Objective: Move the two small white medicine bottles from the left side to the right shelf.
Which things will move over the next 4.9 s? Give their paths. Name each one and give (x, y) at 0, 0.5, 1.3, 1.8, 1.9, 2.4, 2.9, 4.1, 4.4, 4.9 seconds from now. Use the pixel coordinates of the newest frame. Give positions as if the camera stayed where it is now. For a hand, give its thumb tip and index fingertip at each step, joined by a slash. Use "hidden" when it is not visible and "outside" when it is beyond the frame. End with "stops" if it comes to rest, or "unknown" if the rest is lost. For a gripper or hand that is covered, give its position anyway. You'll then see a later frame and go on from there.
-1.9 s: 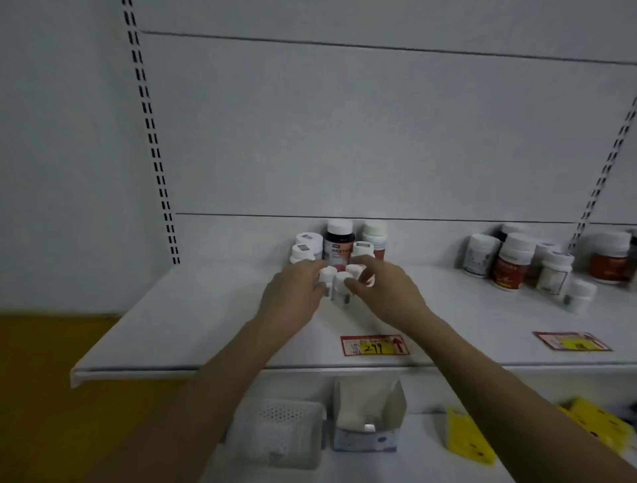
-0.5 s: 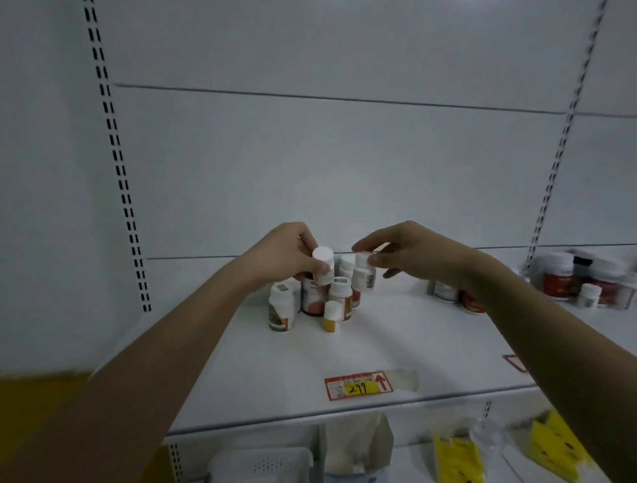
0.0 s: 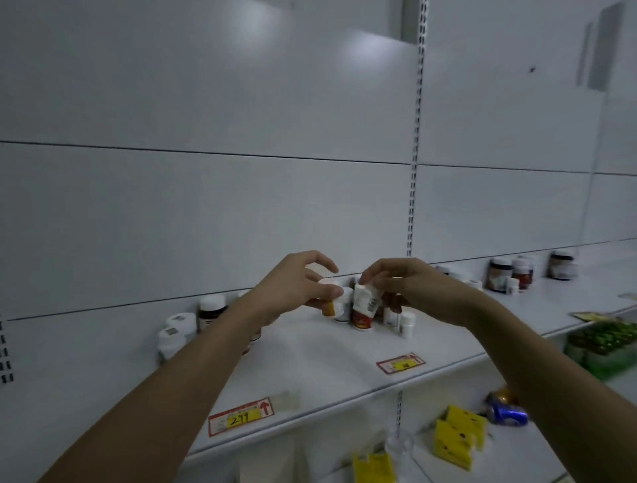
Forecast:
small white bottle with yellow label: (331, 301) (627, 340) outside outside outside outside (635, 277) (611, 285) (611, 285) (617, 285)
small white bottle with yellow label: (366, 301) outside outside outside outside outside outside (627, 280) (633, 279) outside
left hand: (340, 293)/(336, 277) (633, 333)/(623, 309) outside outside outside outside (636, 274)/(625, 265) (610, 285)/(597, 275) (610, 285)/(596, 275) (616, 264)/(596, 265)
right hand: (377, 284)/(361, 290) outside outside outside outside outside outside (614, 281)/(608, 276) (618, 280)/(615, 275) (633, 258)/(619, 256)

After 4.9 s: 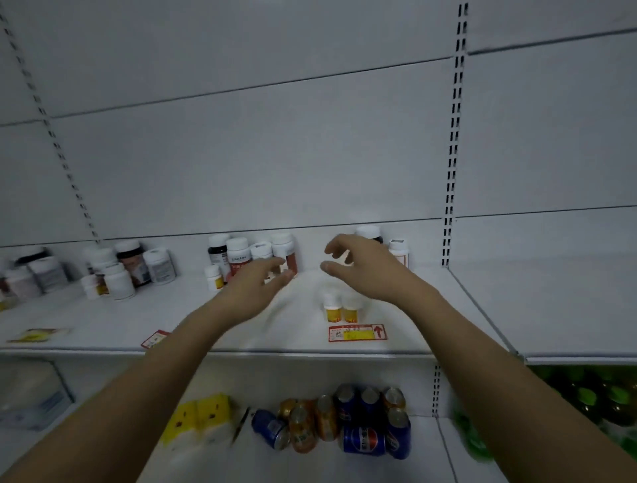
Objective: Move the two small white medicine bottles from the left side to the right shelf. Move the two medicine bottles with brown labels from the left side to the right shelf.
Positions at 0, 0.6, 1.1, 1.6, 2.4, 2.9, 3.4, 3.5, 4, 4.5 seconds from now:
left hand: (291, 269)/(287, 266) outside outside outside outside outside outside outside outside outside
right hand: (322, 261)/(323, 253) (1, 306)/(35, 318) outside outside outside outside outside outside outside outside

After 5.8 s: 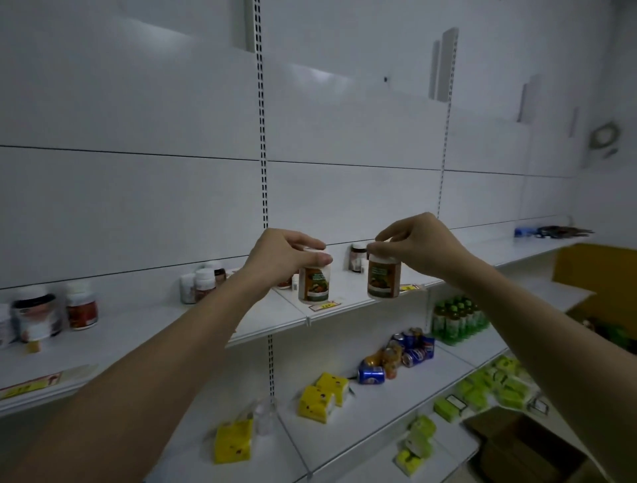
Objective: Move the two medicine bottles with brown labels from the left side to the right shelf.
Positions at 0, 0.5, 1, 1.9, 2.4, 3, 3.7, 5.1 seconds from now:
white bottle with brown and green label: (315, 276) (324, 265) (323, 271) (384, 264) (386, 270) stops
white bottle with brown and green label: (383, 272) (372, 267) (350, 270) (401, 256) (396, 267) stops
left hand: (332, 256)/(327, 246) (335, 249)/(331, 243) (330, 260)/(327, 253) (387, 255)/(384, 249) (391, 263)/(385, 257) (385, 273)/(378, 256) (406, 291)/(404, 282) (405, 286)/(400, 284)
right hand: (368, 243)/(375, 242) (361, 247)/(366, 247) (343, 257)/(344, 256) (396, 244)/(392, 244) (392, 257)/(386, 253) (395, 264)/(387, 256) (413, 283)/(409, 282) (394, 269)/(390, 258)

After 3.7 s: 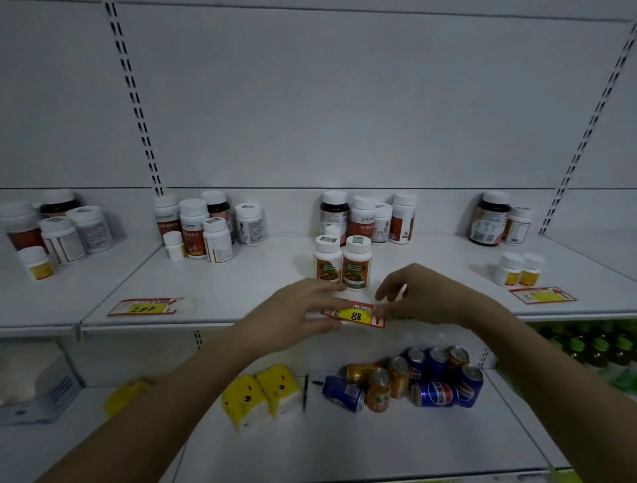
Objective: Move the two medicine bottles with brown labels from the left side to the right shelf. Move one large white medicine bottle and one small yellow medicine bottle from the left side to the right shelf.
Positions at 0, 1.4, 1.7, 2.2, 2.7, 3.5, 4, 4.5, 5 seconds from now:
red and yellow price tag marked 88: (354, 314) (354, 299) (354, 299) (335, 301) hidden hidden hidden hidden hidden
left hand: (340, 323)/(354, 301) (343, 312)/(353, 299) (344, 314)/(351, 297) (266, 241)/(271, 234) outside outside outside outside outside
right hand: (373, 310)/(373, 300) (348, 263)/(356, 236) (354, 266)/(360, 240) (302, 211)/(312, 229) outside outside outside outside outside

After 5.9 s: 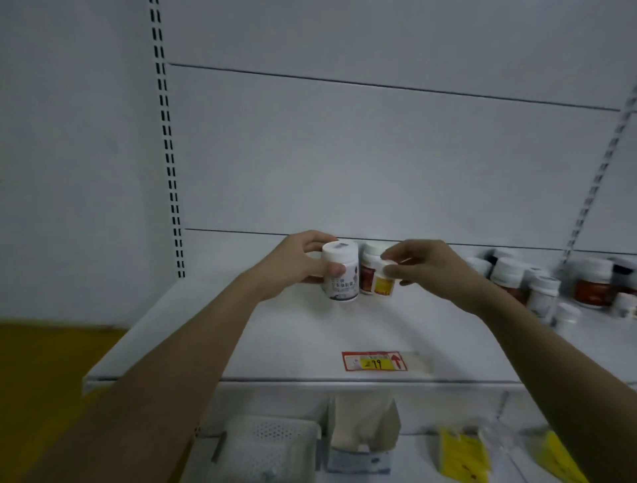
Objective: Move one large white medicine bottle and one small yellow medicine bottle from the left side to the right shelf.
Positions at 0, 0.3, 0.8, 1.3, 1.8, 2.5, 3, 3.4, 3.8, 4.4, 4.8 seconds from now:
small white bottle with yellow label: (384, 278) (486, 288) outside outside outside outside outside outside outside outside hidden
large white medicine bottle: (341, 271) (424, 279) outside outside outside outside outside outside outside outside outside
left hand: (342, 271)/(340, 245) (427, 280)/(428, 247) outside outside outside outside outside outside outside outside outside
right hand: (385, 269)/(383, 261) (495, 276)/(485, 264) outside outside outside outside outside outside outside outside outside

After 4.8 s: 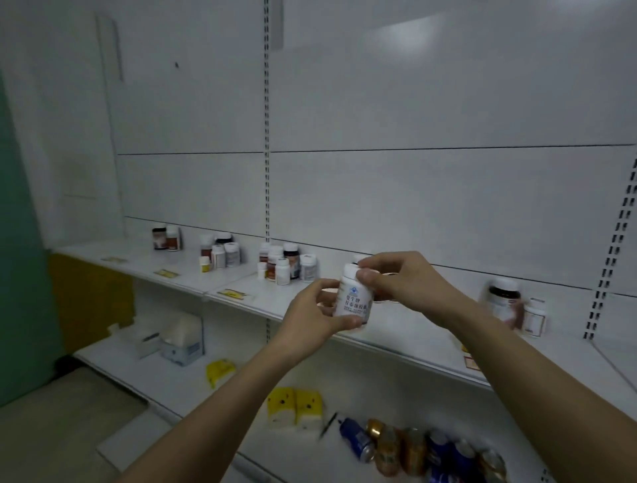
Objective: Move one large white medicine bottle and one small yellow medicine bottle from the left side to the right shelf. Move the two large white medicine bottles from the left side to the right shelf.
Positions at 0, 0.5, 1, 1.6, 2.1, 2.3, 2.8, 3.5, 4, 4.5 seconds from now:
large white medicine bottle: (355, 295) (160, 281) (171, 257) (175, 229) (138, 228) (131, 228) (149, 231) (176, 256) stops
left hand: (364, 321)/(346, 284) (164, 302)/(156, 277) (145, 283)/(142, 264) (140, 250)/(141, 243) (130, 232)/(137, 218) (128, 232)/(132, 215) (143, 233)/(152, 220) (167, 263)/(179, 260) (167, 264)/(179, 260) (178, 223)/(185, 218)
right hand: (360, 271)/(356, 267) (156, 258)/(165, 255) (166, 243)/(175, 241) (171, 217)/(177, 216) (135, 217)/(141, 218) (126, 217)/(132, 218) (142, 221)/(149, 221) (168, 248)/(179, 243) (165, 251)/(178, 243) (198, 210)/(204, 209)

